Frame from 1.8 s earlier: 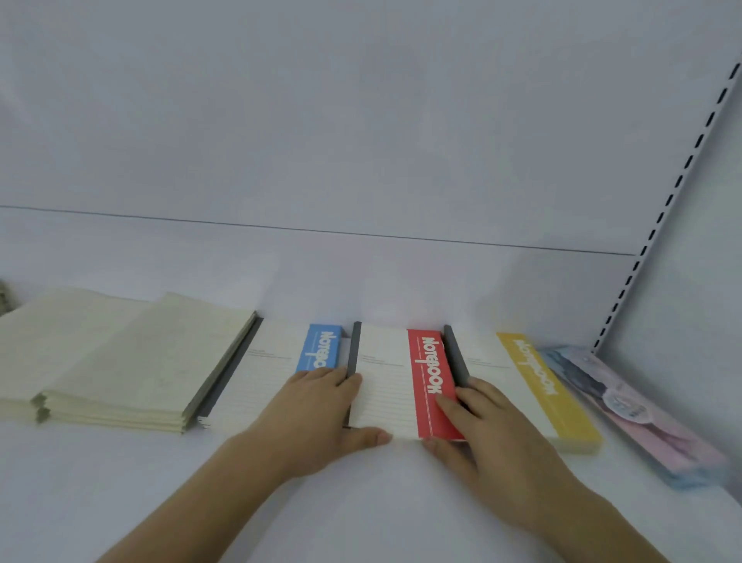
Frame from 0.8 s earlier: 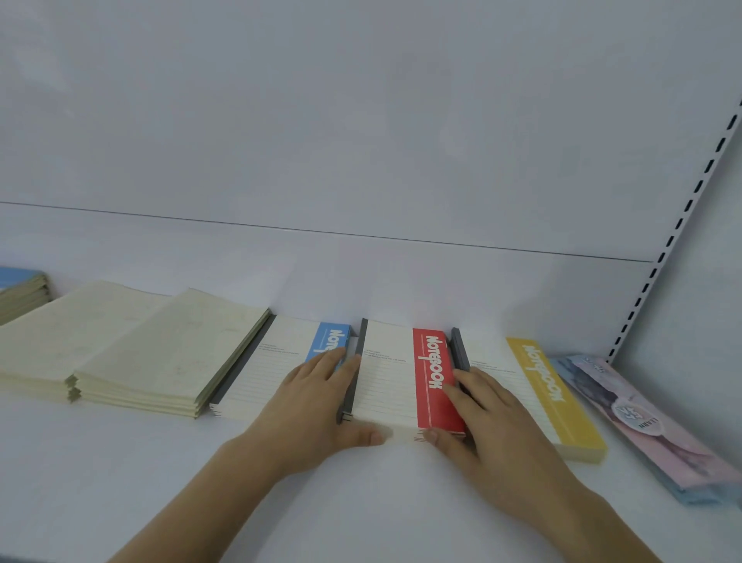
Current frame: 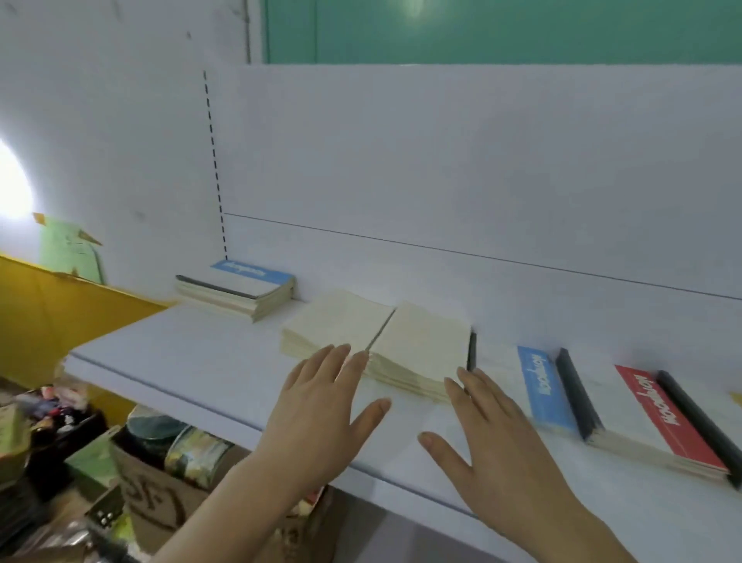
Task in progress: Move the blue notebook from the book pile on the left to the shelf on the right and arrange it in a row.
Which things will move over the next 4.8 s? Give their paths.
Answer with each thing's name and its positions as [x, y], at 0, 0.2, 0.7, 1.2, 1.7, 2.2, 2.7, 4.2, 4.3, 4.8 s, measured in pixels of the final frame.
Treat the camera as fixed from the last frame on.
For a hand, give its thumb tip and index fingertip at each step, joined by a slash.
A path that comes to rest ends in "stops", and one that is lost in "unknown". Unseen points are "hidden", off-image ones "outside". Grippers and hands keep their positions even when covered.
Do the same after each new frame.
blue-striped notebook: [235, 277] [235, 277] [235, 277] [259, 289] [252, 268] [221, 282] [224, 269] hidden hidden hidden
blue-striped notebook: hidden hidden hidden hidden [168, 256] [244, 282] [201, 236] [524, 381] [527, 385] [519, 385]
left hand: [390, 391]/[366, 336] [268, 380]/[253, 329] [177, 316]/[169, 285] [196, 291]/[195, 267] [180, 264]/[187, 242] [135, 256]/[143, 243] [145, 242]/[148, 225] [461, 363]/[473, 327] [471, 359]/[484, 331] [501, 407]/[489, 359]
right hand: [431, 429]/[448, 366] [297, 414]/[333, 354] [211, 309]/[244, 288] [232, 291]/[249, 300] [143, 283]/[157, 268] [221, 285]/[243, 299] [160, 257]/[177, 257] [510, 443]/[555, 427] [517, 438]/[561, 412] [536, 409]/[564, 415]

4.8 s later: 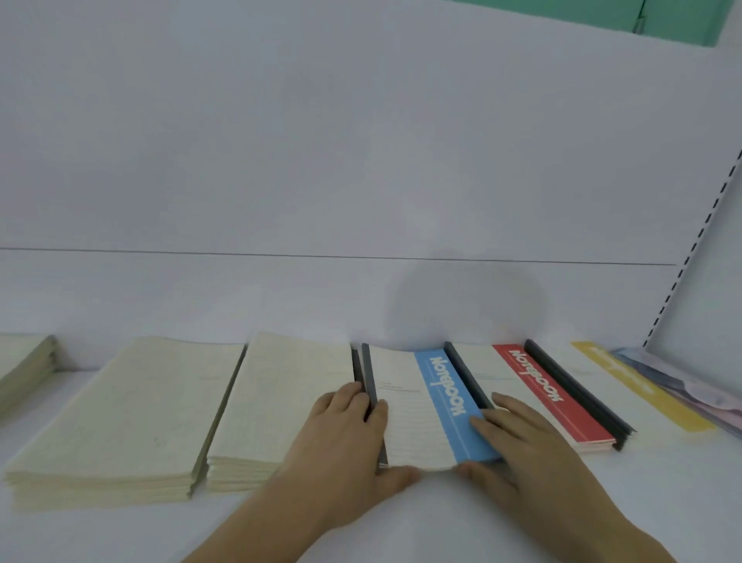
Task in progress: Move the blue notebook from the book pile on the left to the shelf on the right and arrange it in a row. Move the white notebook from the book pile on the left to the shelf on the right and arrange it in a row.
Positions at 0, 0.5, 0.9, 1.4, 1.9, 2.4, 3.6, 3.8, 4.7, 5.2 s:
blue-striped notebook: [423, 406] [414, 403] [412, 401] [419, 391] stops
white notebook with blue dots: [21, 360] [21, 360] [21, 360] [21, 360] [21, 360] [21, 360] outside outside outside outside
left hand: [421, 466]/[387, 390] [414, 458]/[377, 418] [421, 457]/[379, 403] [402, 448]/[362, 400] outside/[21, 512] outside outside outside outside outside
right hand: [459, 451]/[478, 432] [461, 451]/[466, 428] [460, 455]/[460, 425] [467, 461]/[450, 404] outside/[179, 502] outside outside outside outside outside

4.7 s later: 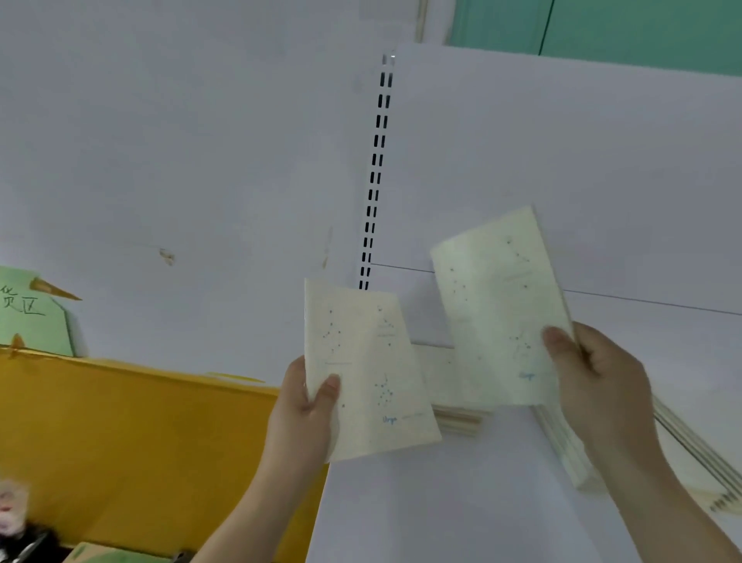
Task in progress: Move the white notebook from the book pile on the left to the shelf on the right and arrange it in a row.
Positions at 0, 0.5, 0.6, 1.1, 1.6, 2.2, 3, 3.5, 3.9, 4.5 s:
white notebook with blue dots: [365, 369] [408, 341] [443, 340] hidden hidden hidden hidden hidden hidden hidden
white notebook with blue dots: [504, 311] [481, 390] [515, 402] [639, 413] [621, 416] [636, 421] [625, 418] stops
white patterned notebook: [438, 374] [438, 374] [438, 374] [438, 374] [438, 374] [438, 374] [438, 374] [438, 374] [421, 368] [402, 380]
left hand: [332, 368]/[330, 352] [454, 387]/[444, 369] [481, 397]/[484, 386] [604, 399]/[580, 382] [607, 387]/[564, 366] [661, 471]/[596, 398] [613, 476]/[571, 377] [412, 418]/[391, 373] [401, 368]/[378, 321] [357, 380]/[365, 331]
right hand: [554, 328]/[538, 340] [547, 403]/[521, 407] [580, 421]/[555, 408] [713, 440]/[722, 396] [682, 426]/[660, 407] [695, 482]/[653, 421] [668, 462]/[632, 404] [451, 408]/[460, 370] [485, 380]/[486, 387] [475, 398]/[483, 358]

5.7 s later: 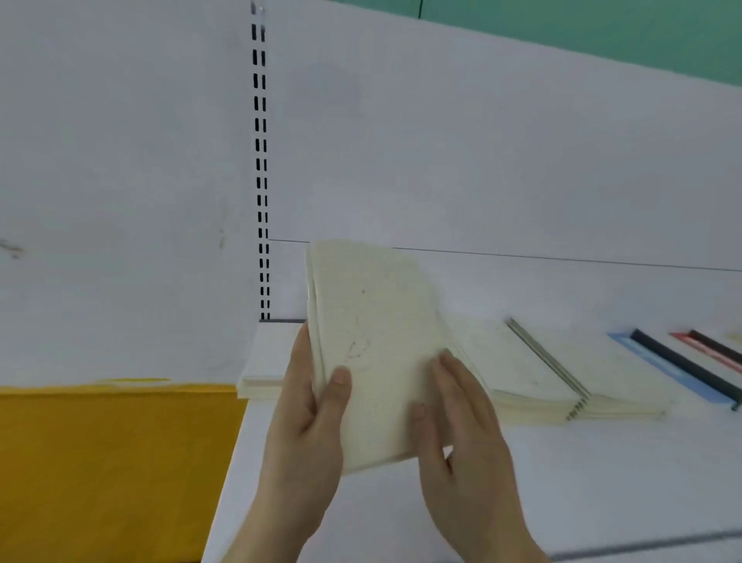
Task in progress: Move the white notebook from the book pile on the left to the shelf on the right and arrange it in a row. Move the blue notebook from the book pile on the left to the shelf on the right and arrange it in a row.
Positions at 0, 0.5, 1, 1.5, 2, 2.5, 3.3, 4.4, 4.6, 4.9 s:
white notebook with red dots: [380, 354] [547, 367] [573, 344] [557, 361] [554, 362] [575, 352] stops
blue-striped notebook: [272, 351] [272, 351] [272, 351] [272, 351] [272, 351] [272, 351] [323, 351] [273, 329] [266, 325] [272, 336]
blue-striped notebook: hidden hidden hidden hidden hidden hidden hidden [354, 349] [354, 323] [350, 307]
left hand: [340, 362]/[329, 310] [538, 367]/[516, 310] [591, 329]/[563, 314] [627, 396]/[570, 343] [630, 411]/[579, 332] [521, 358]/[495, 327] [313, 383]/[304, 343] [233, 351]/[231, 337] [221, 352]/[219, 338] [249, 356]/[262, 345]
right hand: [419, 406]/[427, 354] [618, 426]/[636, 375] [661, 363]/[657, 334] [651, 393]/[629, 350] [662, 395]/[631, 347] [578, 387]/[550, 335] [358, 378]/[355, 375] [369, 374]/[367, 375] [395, 322]/[391, 326] [420, 303]/[412, 314]

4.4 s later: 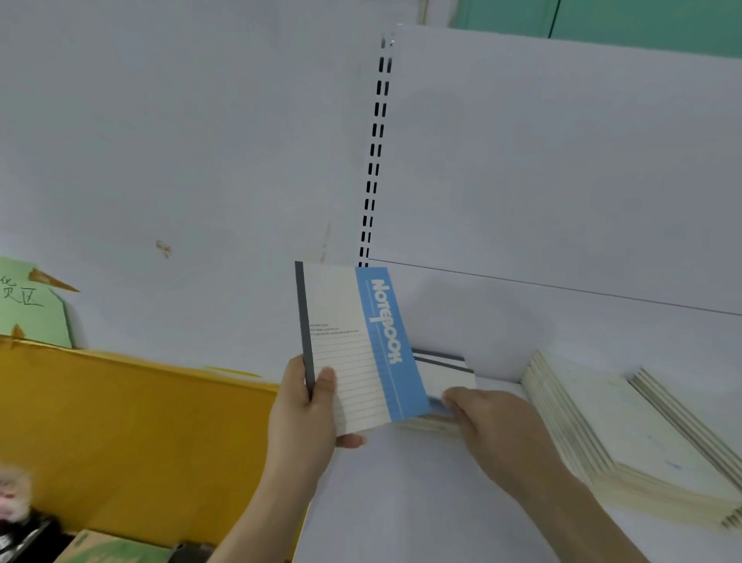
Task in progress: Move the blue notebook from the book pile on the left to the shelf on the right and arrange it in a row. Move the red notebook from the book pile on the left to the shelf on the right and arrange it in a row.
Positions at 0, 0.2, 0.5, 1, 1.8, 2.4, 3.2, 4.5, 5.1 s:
blue-striped notebook: [359, 346] [353, 341] [358, 354] [399, 346] hidden hidden hidden hidden hidden
blue-striped notebook: [443, 381] [449, 354] [449, 338] [468, 388] outside outside outside outside outside
left hand: [328, 366]/[327, 351] [318, 365]/[317, 350] [344, 374]/[357, 365] [425, 398]/[434, 381] outside outside outside outside [643, 557]/[548, 468]
right hand: [457, 411]/[455, 412] [495, 360]/[490, 364] [532, 346]/[522, 357] [546, 420]/[526, 419] outside outside outside outside outside/[718, 492]

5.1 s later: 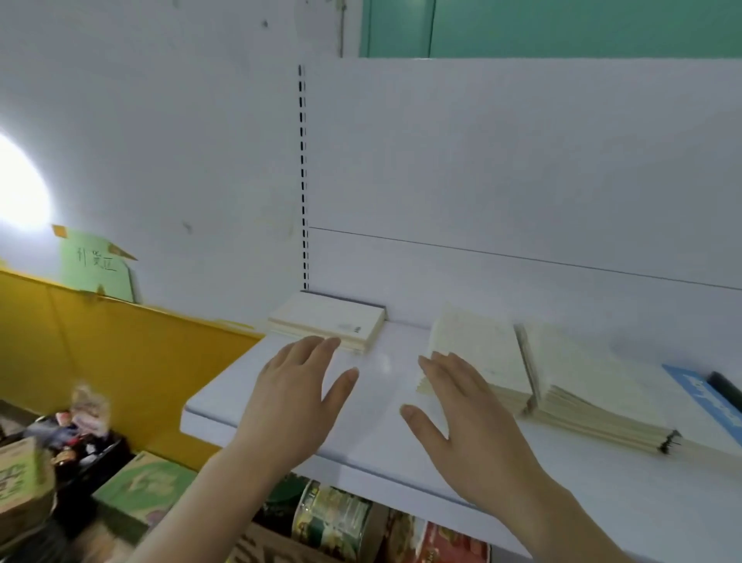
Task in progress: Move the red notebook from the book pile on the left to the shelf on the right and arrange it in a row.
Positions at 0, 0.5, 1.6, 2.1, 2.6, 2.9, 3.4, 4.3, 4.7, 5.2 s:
red-striped notebook: [328, 316] [328, 316] [310, 287] [291, 286] [295, 273] [385, 297] hidden hidden hidden hidden
red-striped notebook: hidden hidden [343, 304] [338, 277] [308, 277] [292, 277] [367, 299] outside outside outside
left hand: [354, 367]/[336, 333] [291, 325]/[286, 297] [241, 279]/[251, 274] [229, 279]/[230, 266] [243, 272]/[254, 258] [268, 292]/[268, 261] [336, 316]/[326, 263] outside outside outside
right hand: [409, 401]/[422, 343] [331, 327]/[348, 298] [323, 330]/[341, 312] [358, 284]/[361, 290] [334, 290]/[328, 294] [322, 301]/[321, 285] [386, 356]/[410, 302] outside outside outside

